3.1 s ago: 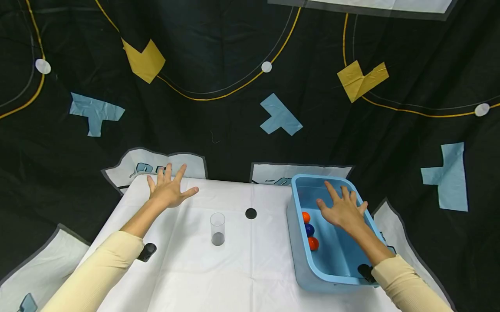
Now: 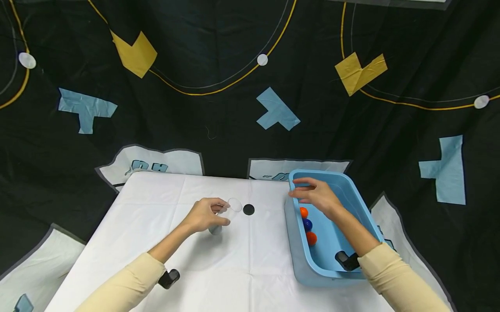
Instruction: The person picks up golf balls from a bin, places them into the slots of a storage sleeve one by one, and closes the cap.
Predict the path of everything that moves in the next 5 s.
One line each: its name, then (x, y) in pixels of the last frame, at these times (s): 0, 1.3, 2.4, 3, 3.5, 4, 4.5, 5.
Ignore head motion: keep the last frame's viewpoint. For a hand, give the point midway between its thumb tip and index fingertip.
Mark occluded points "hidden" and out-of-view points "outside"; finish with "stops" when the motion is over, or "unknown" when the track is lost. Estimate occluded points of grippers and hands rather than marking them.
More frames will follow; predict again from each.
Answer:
orange golf ball: (312, 238) (312, 238) (312, 238) (310, 239) (311, 240) (312, 231) (313, 211) (301, 192)
right hand: (293, 186) (318, 216) (312, 232) (310, 235) (310, 235) (313, 226) (313, 207) (303, 188)

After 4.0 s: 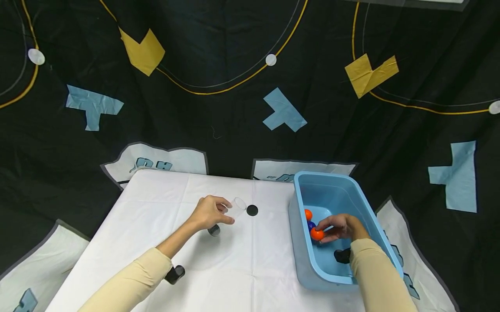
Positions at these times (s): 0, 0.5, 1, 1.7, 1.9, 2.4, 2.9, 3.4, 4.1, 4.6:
clear plastic storage sleeve: (227, 217) (228, 215) (233, 215) (241, 216) (241, 216) (242, 216) (242, 215) (241, 215) stops
orange golf ball: (317, 234) (319, 214) (308, 195) (268, 197) (262, 200) (258, 203) (257, 205) (232, 225) stops
left hand: (233, 215) (235, 214) (241, 213) (248, 214) (249, 214) (250, 213) (251, 214) (249, 214) stops
right hand: (317, 229) (318, 210) (309, 191) (268, 194) (262, 197) (259, 199) (258, 202) (264, 198) (306, 182) (319, 200)

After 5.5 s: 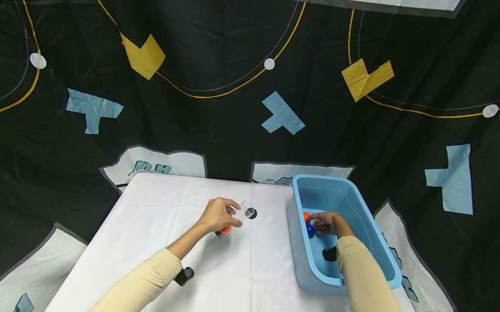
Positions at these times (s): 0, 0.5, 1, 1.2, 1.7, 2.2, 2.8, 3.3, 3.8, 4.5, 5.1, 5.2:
dark blue golf ball: (311, 231) (311, 231) (311, 231) (311, 231) (315, 223) (318, 206) (306, 188) (274, 194) (260, 202) (256, 206) (241, 216) (241, 217)
right hand: (314, 219) (312, 226) (312, 227) (312, 227) (316, 219) (320, 200) (304, 183) (272, 189) (258, 198) (253, 203) stops

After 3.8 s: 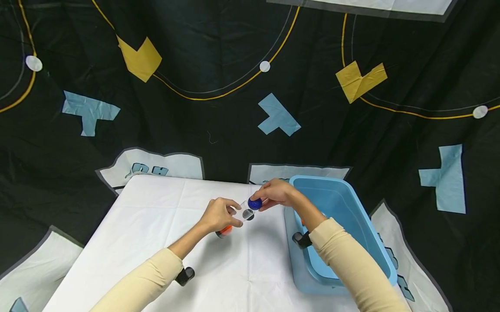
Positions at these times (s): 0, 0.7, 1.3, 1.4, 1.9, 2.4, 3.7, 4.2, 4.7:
dark blue golf ball: (255, 203) (251, 206) (236, 217) (235, 217) (234, 218) (232, 218) (229, 219) stops
right hand: (254, 199) (249, 204) (250, 204) (251, 203) (267, 189) (301, 183) (314, 213) (309, 218) (306, 218)

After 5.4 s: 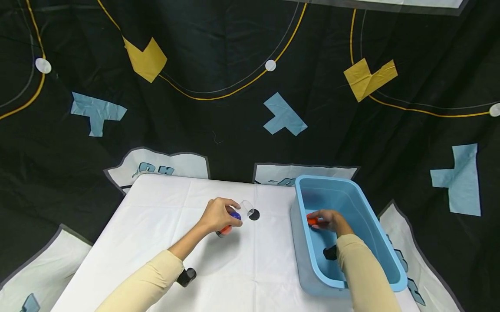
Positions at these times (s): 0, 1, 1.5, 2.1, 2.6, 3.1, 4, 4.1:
orange golf ball: (312, 221) (314, 191) (287, 193) (264, 202) (258, 206) (255, 208) (238, 211) (236, 211)
right hand: (314, 217) (313, 189) (287, 191) (263, 201) (257, 205) (255, 206) (257, 194) (257, 192)

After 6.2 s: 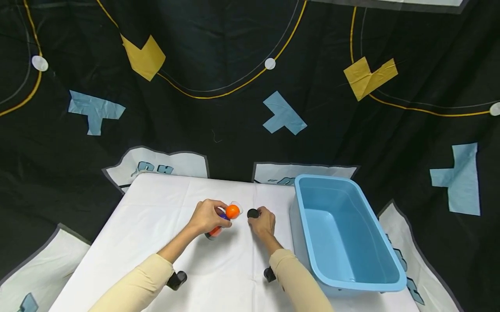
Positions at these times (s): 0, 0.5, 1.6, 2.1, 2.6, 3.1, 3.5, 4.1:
clear plastic storage sleeve: (223, 219) (224, 221) (224, 221) (226, 222) (231, 223) stops
orange golf ball: (215, 231) (216, 233) (216, 232) (217, 232) (223, 233) (225, 235) stops
dark blue golf ball: (223, 218) (224, 220) (224, 219) (226, 219) (231, 220) (231, 221) stops
orange golf ball: (233, 211) (233, 214) (233, 213) (234, 213) (239, 215) (239, 217) (240, 220) (239, 222)
left hand: (231, 218) (233, 220) (232, 219) (234, 220) (240, 221) (241, 223) stops
right hand: (254, 215) (253, 211) (251, 211) (252, 210) (245, 208) (243, 212) stops

